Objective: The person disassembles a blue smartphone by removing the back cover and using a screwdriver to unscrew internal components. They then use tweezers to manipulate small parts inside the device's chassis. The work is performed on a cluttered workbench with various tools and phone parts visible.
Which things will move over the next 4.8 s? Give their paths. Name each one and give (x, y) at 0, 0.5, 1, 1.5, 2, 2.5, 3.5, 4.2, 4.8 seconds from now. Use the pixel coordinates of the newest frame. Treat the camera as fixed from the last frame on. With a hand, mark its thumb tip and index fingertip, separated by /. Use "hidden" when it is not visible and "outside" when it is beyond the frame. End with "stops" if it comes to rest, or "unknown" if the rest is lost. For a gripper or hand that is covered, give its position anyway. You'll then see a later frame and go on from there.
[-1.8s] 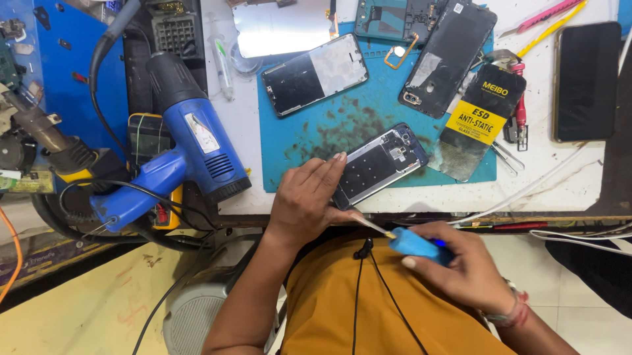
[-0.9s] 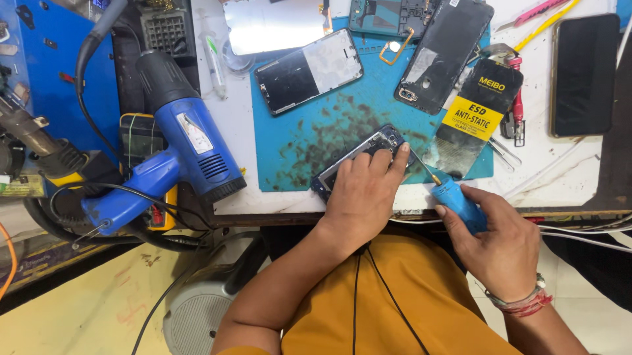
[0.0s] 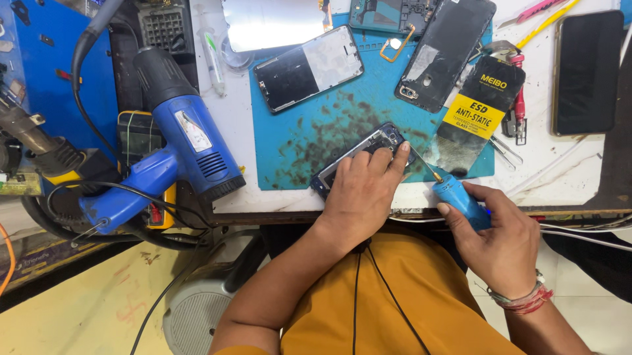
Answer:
light blue electric screwdriver: (460, 201) (450, 192) (452, 193) (451, 189) (447, 188) (452, 192) (454, 189) (442, 183) (442, 182)
right hand: (442, 206)/(466, 188) (434, 196)/(455, 177) (437, 198)/(458, 177) (437, 193)/(458, 173) (432, 194)/(454, 174) (437, 198)/(458, 177) (439, 194)/(459, 173) (428, 189)/(450, 166) (426, 186)/(450, 165)

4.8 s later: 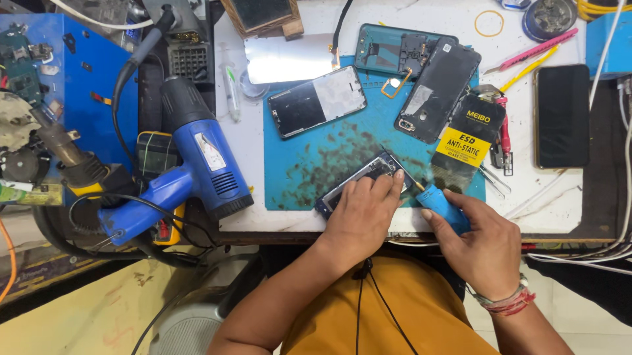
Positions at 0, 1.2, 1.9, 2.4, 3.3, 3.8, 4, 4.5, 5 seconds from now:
dark blue phone chassis: (362, 187) (361, 187) (363, 188) (363, 190) (340, 184) stops
light blue electric screwdriver: (441, 209) (436, 207) (423, 214) (451, 212) (462, 242) (456, 245) stops
left hand: (394, 205)/(400, 171) (386, 210)/(397, 173) (391, 232)/(390, 193) (400, 230)/(393, 194) (372, 223)/(375, 171) stops
right hand: (427, 213)/(448, 193) (423, 214)/(443, 193) (412, 223)/(429, 203) (435, 219)/(457, 198) (448, 249)/(468, 227) (442, 254)/(460, 233) (442, 256)/(459, 235) stops

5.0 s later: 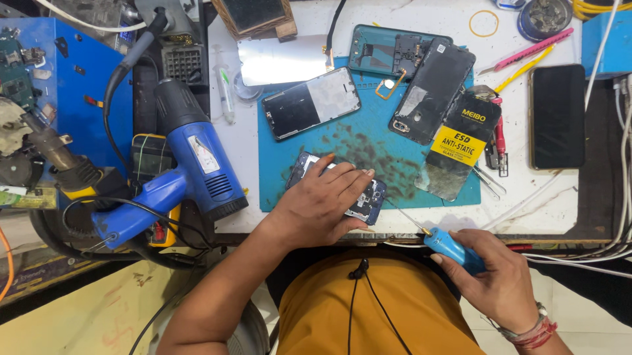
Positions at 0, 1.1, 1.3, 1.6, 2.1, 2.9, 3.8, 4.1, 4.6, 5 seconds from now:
dark blue phone chassis: (337, 186) (342, 189) (347, 192) (357, 194) (350, 188) stops
light blue electric screwdriver: (451, 248) (517, 208) (543, 164) (519, 147) stops
metal tweezers: (489, 181) (489, 181) (489, 181) (509, 187) (541, 199) (440, 199) (430, 223) (427, 224) (414, 202) (408, 196)
left hand: (366, 228)/(369, 172) (372, 222)/(369, 169) (386, 217)/(368, 163) (386, 221)/(363, 167) (387, 228)/(375, 194) (386, 210)/(374, 165) (385, 210)/(374, 166) stops
right hand: (438, 260)/(455, 238) (497, 220)/(527, 198) (520, 170)/(560, 154) (502, 185)/(518, 177) (519, 200)/(529, 190) (428, 193)/(432, 174) (421, 207)/(416, 195) (417, 207)/(413, 196) (405, 189)/(402, 176) (401, 188)/(400, 174)

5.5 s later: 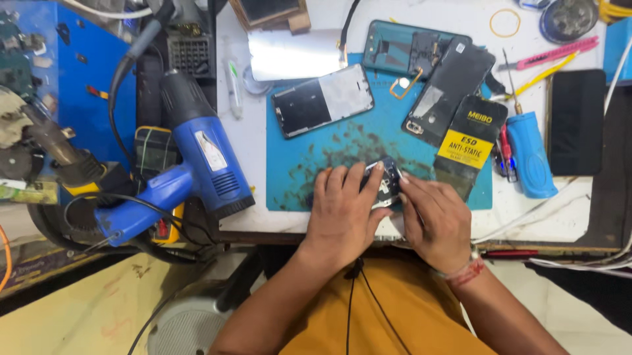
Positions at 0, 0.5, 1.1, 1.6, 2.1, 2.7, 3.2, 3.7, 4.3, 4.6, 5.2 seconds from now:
dark blue phone chassis: (357, 190) (356, 183) (357, 186) (358, 188) (360, 188) (379, 173) stops
metal tweezers: (415, 199) (413, 189) (406, 188) (371, 203) (404, 193) (396, 191) (346, 209) (365, 204) (386, 205) (390, 209) (390, 213)
left hand: (388, 209)/(381, 162) (385, 208)/(379, 162) (384, 211)/(366, 155) (354, 222)/(302, 166) (360, 222)/(306, 168) (362, 215)/(303, 162) (343, 202)/(298, 160) (358, 212)/(299, 160) (360, 215)/(308, 161) (361, 214)/(312, 159) (361, 211)/(325, 160)
right hand: (403, 191)/(400, 172) (402, 180)/(400, 165) (399, 180)/(397, 166) (370, 193)/(366, 178) (384, 180)/(379, 169) (383, 183)/(378, 170) (344, 200)/(336, 186) (348, 195)/(344, 183) (359, 199)/(354, 191) (363, 204)/(357, 196) (366, 213)/(359, 206)

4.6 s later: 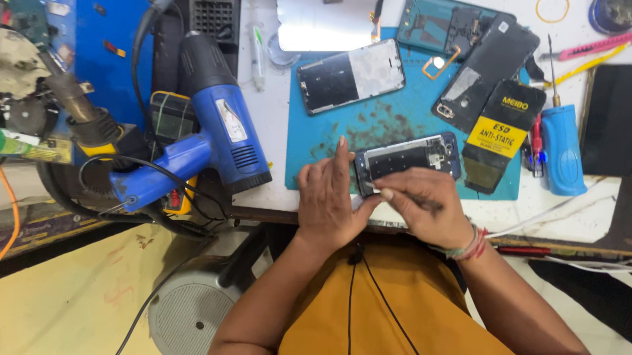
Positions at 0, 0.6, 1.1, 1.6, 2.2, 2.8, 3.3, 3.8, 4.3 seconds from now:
metal tweezers: (414, 198) (414, 202) (416, 201) (417, 201) (417, 199) (464, 191) (513, 183) (480, 185) (421, 199)
left hand: (380, 202)/(340, 140) (380, 199)/(351, 143) (379, 198)/(366, 153) stops
right hand: (386, 191)/(381, 183) (388, 200)/(382, 193) (388, 201)/(381, 192) (396, 202)/(387, 193) (395, 202)/(385, 191) (447, 194)/(434, 185) (497, 187)/(485, 173) (457, 188)/(448, 176) (403, 201)/(393, 188)

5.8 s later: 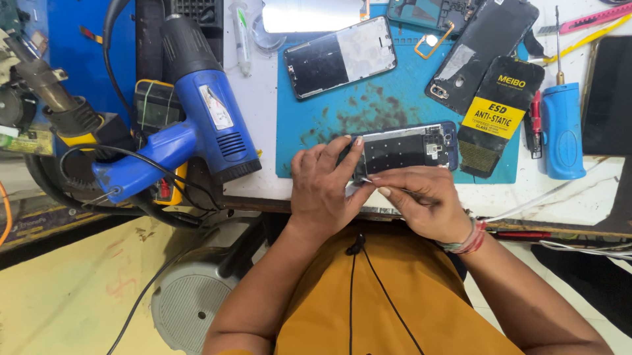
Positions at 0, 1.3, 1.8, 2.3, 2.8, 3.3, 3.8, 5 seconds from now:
light blue electric screwdriver: (563, 128) (563, 128) (563, 128) (562, 133) (397, 184) (374, 207) (383, 214) (391, 197)
metal tweezers: (407, 192) (536, 206) hidden hidden hidden hidden hidden hidden
pink utility knife: (592, 20) (592, 20) (592, 20) (592, 20) (592, 20) (555, 22) (493, 86) (411, 185)
left hand: (372, 186)/(359, 142) (362, 185)/(340, 193) (351, 167)/(337, 142) (420, 220)/(423, 201) (420, 201)/(403, 146) (394, 217)/(385, 161) (407, 215)/(407, 178) (404, 215)/(398, 176)
right hand: (381, 188)/(376, 179) (524, 188)/(519, 182) (605, 141)/(625, 139) (550, 134)/(586, 121) (568, 101)/(570, 85) (569, 25)/(579, 17) (510, 111)/(505, 100) (484, 159)/(472, 155)

